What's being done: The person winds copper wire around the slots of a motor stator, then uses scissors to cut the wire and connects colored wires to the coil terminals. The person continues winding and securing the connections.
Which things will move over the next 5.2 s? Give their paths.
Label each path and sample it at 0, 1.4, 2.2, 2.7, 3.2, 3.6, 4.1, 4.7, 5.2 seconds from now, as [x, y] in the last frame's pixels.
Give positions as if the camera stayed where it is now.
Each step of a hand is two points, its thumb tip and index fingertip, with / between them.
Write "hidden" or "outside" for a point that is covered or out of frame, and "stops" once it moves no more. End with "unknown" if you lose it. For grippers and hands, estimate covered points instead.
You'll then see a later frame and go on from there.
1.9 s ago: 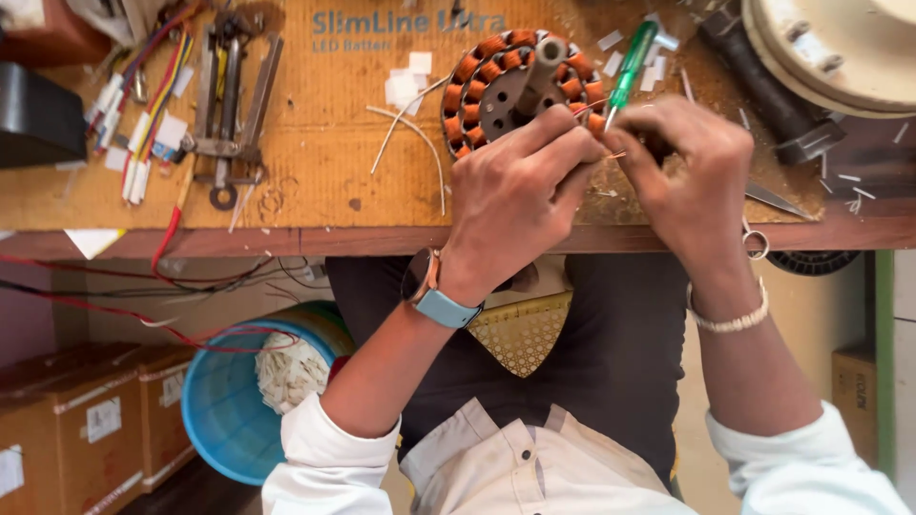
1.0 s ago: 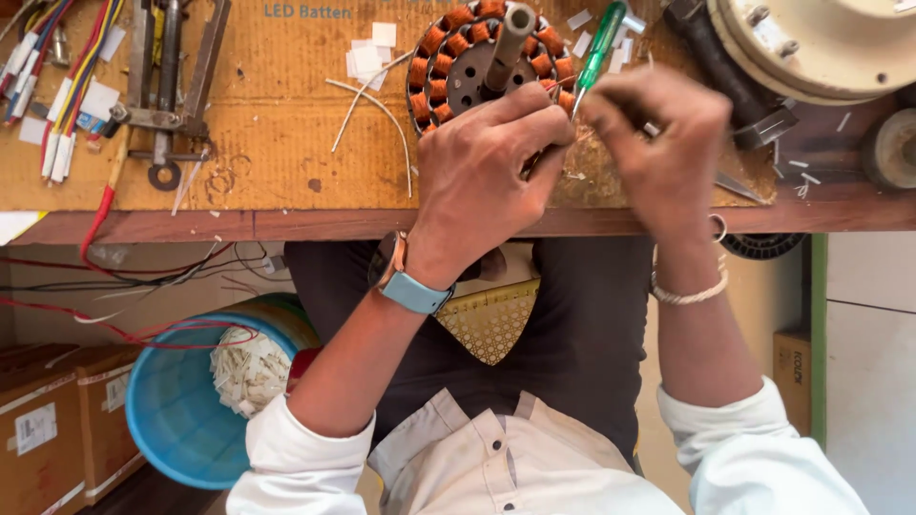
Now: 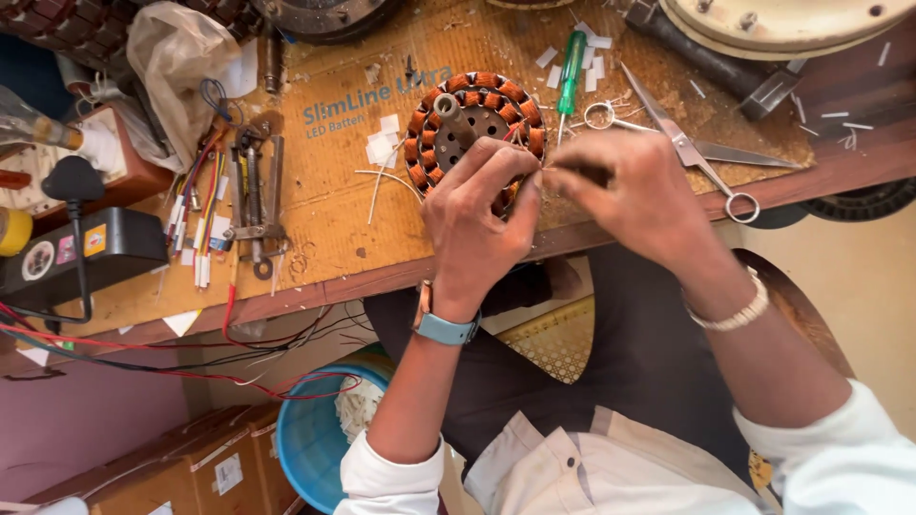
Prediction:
copper-wound motor stator with shaft: [474, 139] [492, 134] [494, 127] [479, 136] [482, 139] [476, 140] stops
left hand: [536, 172]/[534, 163] [540, 169]/[538, 153] [541, 170]/[540, 157] [545, 167]/[541, 144] [542, 168]/[537, 157] [540, 167]/[536, 152] [534, 170]/[530, 156] [543, 174]/[539, 159] [547, 171]/[543, 159]
right hand: [547, 170]/[549, 152] [567, 191]/[567, 172] [558, 164]/[557, 144] [559, 128]/[563, 112] [555, 163]/[552, 148] [550, 155]/[551, 140] [551, 174]/[553, 159] [564, 148]/[567, 139] [560, 151]/[562, 141]

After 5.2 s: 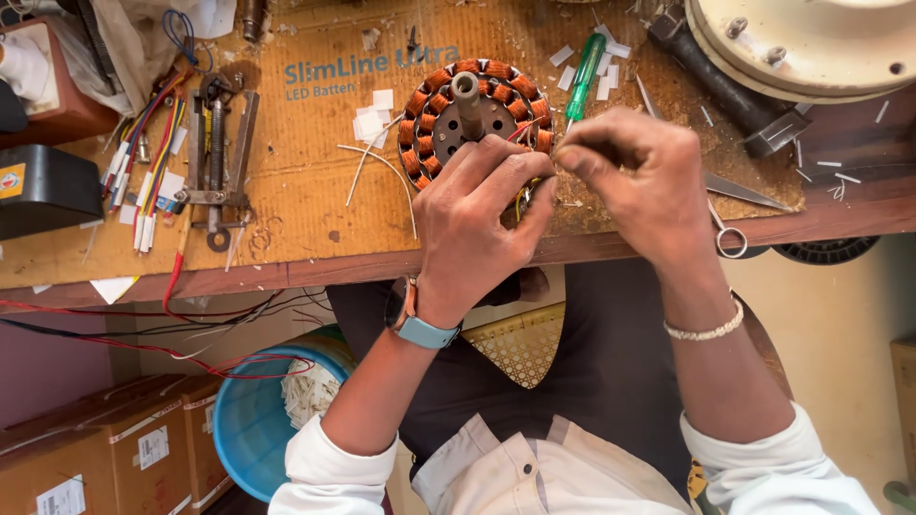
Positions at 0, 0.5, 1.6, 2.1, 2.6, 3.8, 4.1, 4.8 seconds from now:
right hand: [561, 159]/[564, 148] [558, 181]/[562, 165] [557, 162]/[561, 154] [562, 174]/[568, 164] [566, 173]/[573, 161] [565, 165]/[571, 151] [570, 163]/[565, 174] [554, 178]/[567, 157]

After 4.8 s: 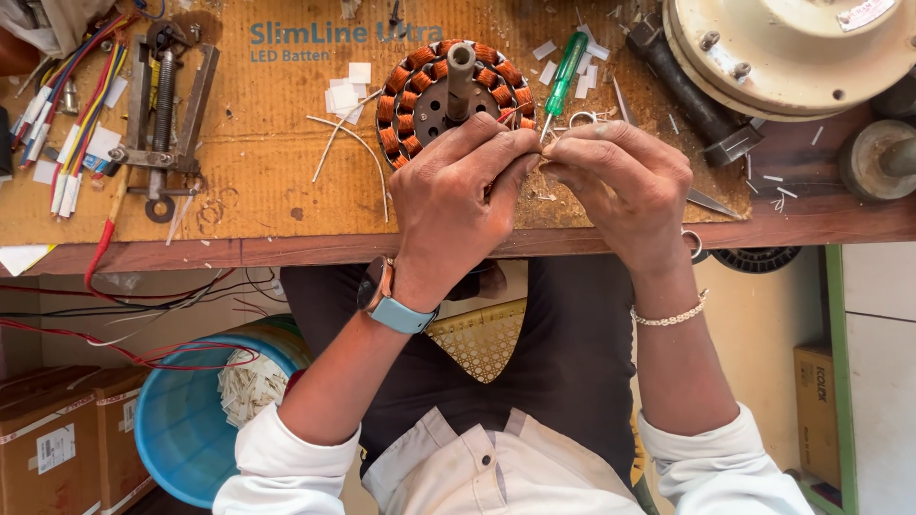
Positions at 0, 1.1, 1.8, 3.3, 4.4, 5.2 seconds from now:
copper-wound motor stator with shaft: [455, 112] [500, 110] [500, 110] [493, 100] [499, 81] [501, 91]
red, yellow and blue lead wires with white sleeves: [515, 126] [481, 221] [486, 232] [483, 256] [500, 247] [500, 244]
left hand: [531, 158]/[533, 136] [441, 183]/[469, 129] [480, 245]/[455, 191] [478, 177]/[487, 158] [526, 121]/[544, 63] outside
right hand: [540, 166]/[556, 144] [481, 300]/[480, 251] [482, 304]/[473, 278] [495, 322]/[481, 314] [510, 304]/[493, 293] [514, 300]/[498, 288]

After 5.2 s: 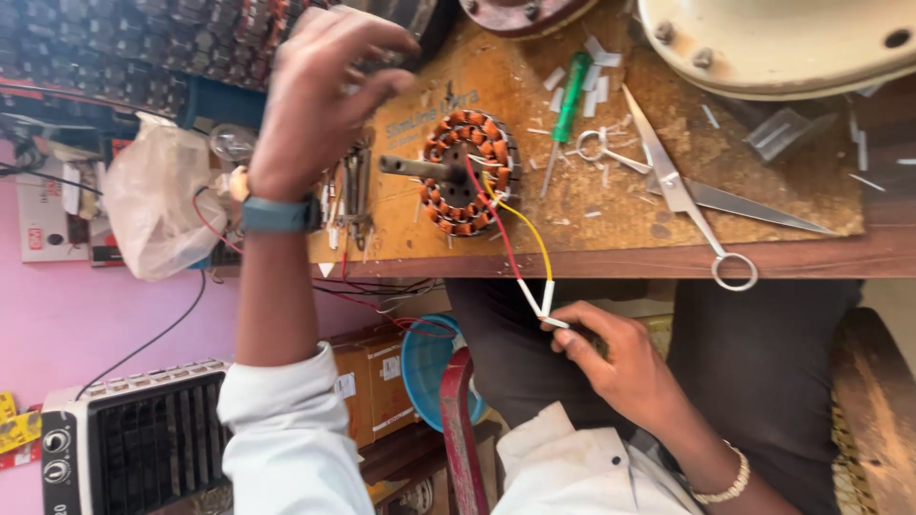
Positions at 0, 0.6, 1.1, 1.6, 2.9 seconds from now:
red, yellow and blue lead wires with white sleeves: [535, 283] [526, 275] [525, 273] [532, 281] [438, 262]
left hand: [420, 91]/[407, 49] [477, 169]/[511, 144] [478, 145]/[507, 132] [454, 283]/[494, 245] [494, 334]/[486, 325]

